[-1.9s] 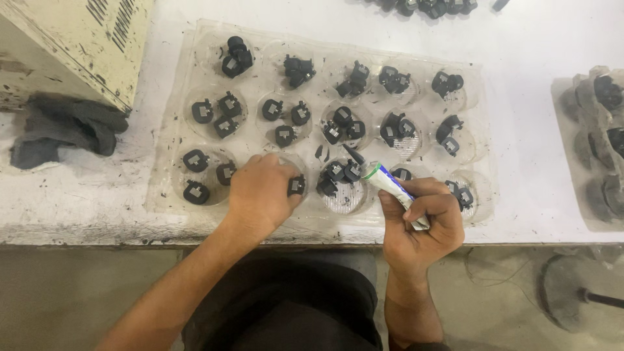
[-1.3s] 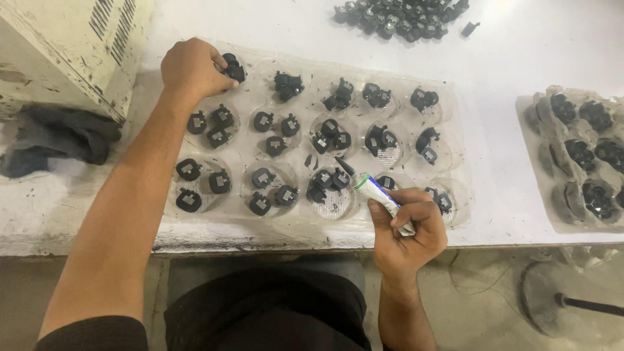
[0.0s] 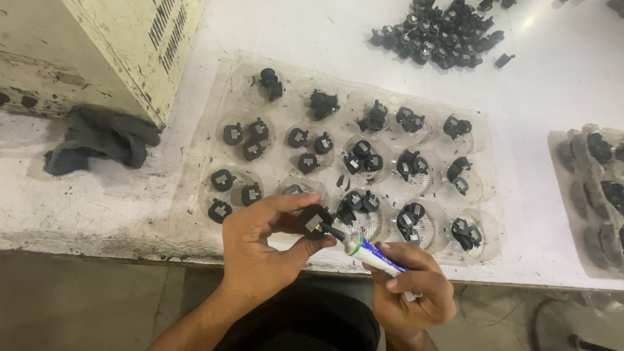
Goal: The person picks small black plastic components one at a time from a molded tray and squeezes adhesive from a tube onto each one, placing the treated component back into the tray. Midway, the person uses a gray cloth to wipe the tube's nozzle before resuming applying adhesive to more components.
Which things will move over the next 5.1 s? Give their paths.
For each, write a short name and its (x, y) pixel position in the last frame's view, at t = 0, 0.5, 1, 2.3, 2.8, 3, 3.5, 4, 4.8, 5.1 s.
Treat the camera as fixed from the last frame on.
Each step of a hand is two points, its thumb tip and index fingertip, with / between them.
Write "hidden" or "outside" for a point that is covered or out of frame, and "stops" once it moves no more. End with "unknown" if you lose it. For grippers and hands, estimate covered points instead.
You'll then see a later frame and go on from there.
white and blue adhesive tube: (376, 258) (377, 256) (380, 259) (382, 253) (386, 252) (383, 252) (404, 257) (407, 255) (402, 257) (399, 256)
small black plastic component: (315, 221) (320, 217) (319, 225) (332, 231) (332, 230) (328, 231) (277, 147) (243, 87) hidden hidden
left hand: (325, 238)/(319, 201) (320, 230)/(319, 196) (317, 243)/(321, 203) (327, 245)/(333, 215) (325, 245)/(331, 216) (320, 243)/(332, 217) (280, 163)/(277, 139) (237, 99)/(228, 87) (262, 94)/(264, 79) (264, 93)/(265, 67)
right hand: (370, 255)/(399, 274) (378, 251)/(398, 275) (386, 256)/(403, 285) (386, 250)/(405, 282) (389, 245)/(408, 283) (386, 248)/(406, 283) (391, 250)/(419, 284) (398, 254)/(425, 287) (393, 259)/(418, 285) (389, 259)/(414, 284)

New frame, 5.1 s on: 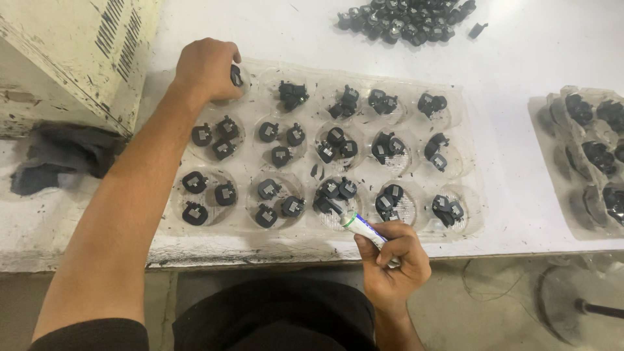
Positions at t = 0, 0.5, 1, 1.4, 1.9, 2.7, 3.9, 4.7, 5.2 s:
white and blue adhesive tube: (368, 232) (367, 216) (340, 235) (338, 235) (343, 237) (349, 238) (372, 214) (393, 210) (377, 222)
small black plastic component: (236, 75) (226, 122) (256, 198) (261, 197) (269, 202) (290, 214) (240, 105) (236, 89) (236, 89)
small black plastic component: (232, 75) (232, 75) (232, 75) (232, 75) (232, 75) (232, 75) (232, 75) (232, 75) (240, 56)
left hand: (234, 90)/(232, 64) (237, 142)/(224, 116) (280, 215)/(272, 181) (280, 221)/(277, 183) (286, 225)/(281, 186) (297, 234)/(300, 203) (249, 120)/(240, 92) (235, 65)/(229, 56) (241, 62)/(227, 41)
right hand: (359, 236)/(383, 257) (358, 221)/(385, 240) (337, 235)/(365, 253) (342, 229)/(361, 257) (346, 231)/(367, 262) (351, 234)/(371, 264) (361, 214)/(390, 236) (385, 213)/(410, 234) (371, 223)/(393, 242)

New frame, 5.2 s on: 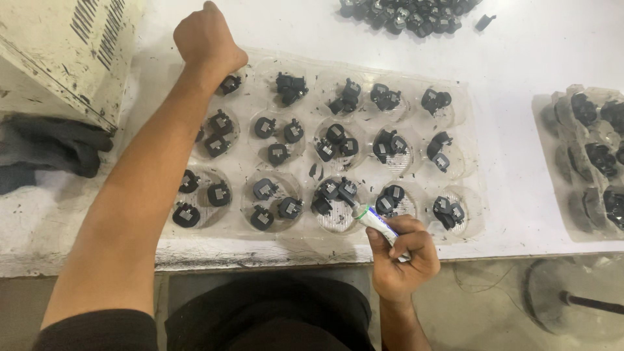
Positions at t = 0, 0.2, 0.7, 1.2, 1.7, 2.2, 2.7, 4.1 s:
white and blue adhesive tube: (379, 227) (386, 224) (370, 236) (354, 259) (350, 258) (351, 257) (352, 255) (359, 251)
small black plastic component: (233, 46) (237, 38) (272, 198) (287, 214) (289, 219) (292, 221) (292, 218) (305, 230)
left hand: (234, 51)/(218, 29) (240, 44)/(239, 33) (292, 213)/(278, 171) (300, 233)/(291, 194) (290, 236)/(287, 200) (295, 241)/(290, 201) (297, 238)/(290, 201) (295, 242)/(310, 217)
right hand: (372, 228)/(396, 249) (382, 228)/(402, 249) (361, 240)/(393, 257) (353, 257)/(379, 277) (357, 254)/(368, 279) (358, 252)/(375, 282) (360, 252)/(377, 281) (356, 246)/(378, 278)

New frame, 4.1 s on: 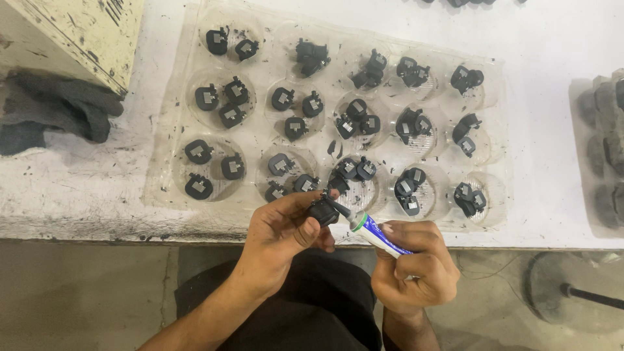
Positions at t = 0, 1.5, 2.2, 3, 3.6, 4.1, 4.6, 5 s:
white and blue adhesive tube: (380, 236) (382, 222) (306, 231) (228, 203) (219, 231) (200, 266) (219, 291) (247, 276)
gray knitted cloth glove: (57, 110) (57, 110) (62, 111) (154, 193) (153, 219) (134, 252) (163, 279) (188, 266)
small black plastic component: (324, 211) (239, 29) stops
left hand: (313, 223)/(329, 197) (207, 89)/(200, 71) (69, 127)/(74, 113) (139, 210)/(138, 187) (174, 224)/(164, 214) (131, 282)/(136, 280) (130, 334)/(151, 315) (168, 302)/(183, 290)
right hand: (377, 230)/(400, 266) (370, 221)/(398, 246) (302, 234)/(333, 256) (223, 209)/(243, 194) (227, 225)/(228, 203) (262, 223)/(270, 211) (270, 231)/(278, 223) (252, 248)/(237, 215)

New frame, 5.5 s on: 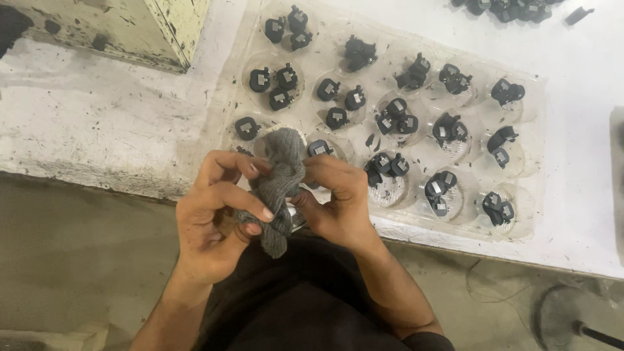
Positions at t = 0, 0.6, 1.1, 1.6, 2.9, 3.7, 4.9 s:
white and blue adhesive tube: (293, 216) (270, 201) (272, 193) (264, 198) (271, 194) (275, 202) (276, 208)
gray knitted cloth glove: (276, 185) (250, 176) (255, 178) (238, 169) (249, 163) (256, 173) (255, 183)
left hand: (266, 229)/(265, 221) (217, 201)/(219, 194) (237, 220)/(232, 216) (205, 179)/(206, 180) (223, 150)/(227, 144) (232, 165)/(234, 161) (240, 186)/(239, 176)
right hand: (293, 193)/(300, 179) (318, 176)/(320, 164) (287, 189)/(284, 186) (297, 203)/(295, 202) (287, 209)/(284, 215) (285, 218)/(283, 229) (267, 230)/(268, 226)

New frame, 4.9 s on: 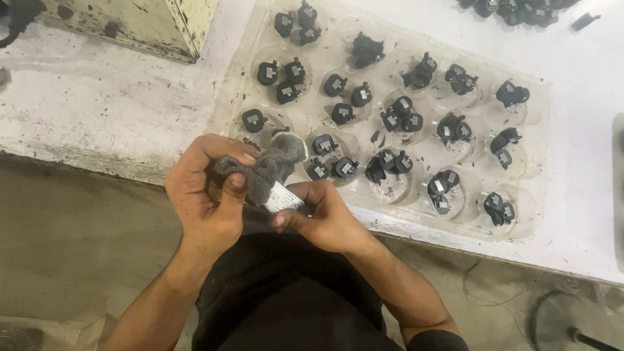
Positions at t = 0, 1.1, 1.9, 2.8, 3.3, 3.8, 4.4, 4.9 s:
white and blue adhesive tube: (280, 198) (271, 199) (250, 196) (258, 206) (261, 211) (264, 217) (267, 215) (284, 224)
gray knitted cloth glove: (262, 169) (249, 166) (221, 154) (229, 166) (227, 170) (232, 176) (231, 172) (254, 192)
left hand: (247, 172)/(246, 163) (229, 171)/(227, 164) (184, 157)/(195, 149) (194, 170)/(205, 159) (196, 176)/(204, 155) (203, 181)/(210, 163) (202, 178)/(211, 159) (228, 194)/(234, 176)
right hand: (270, 219)/(270, 216) (274, 210)/(272, 214) (289, 238)/(278, 195) (277, 228)/(292, 208) (291, 218)/(286, 232) (279, 251)/(268, 246) (291, 249)/(275, 232) (295, 239)/(284, 238)

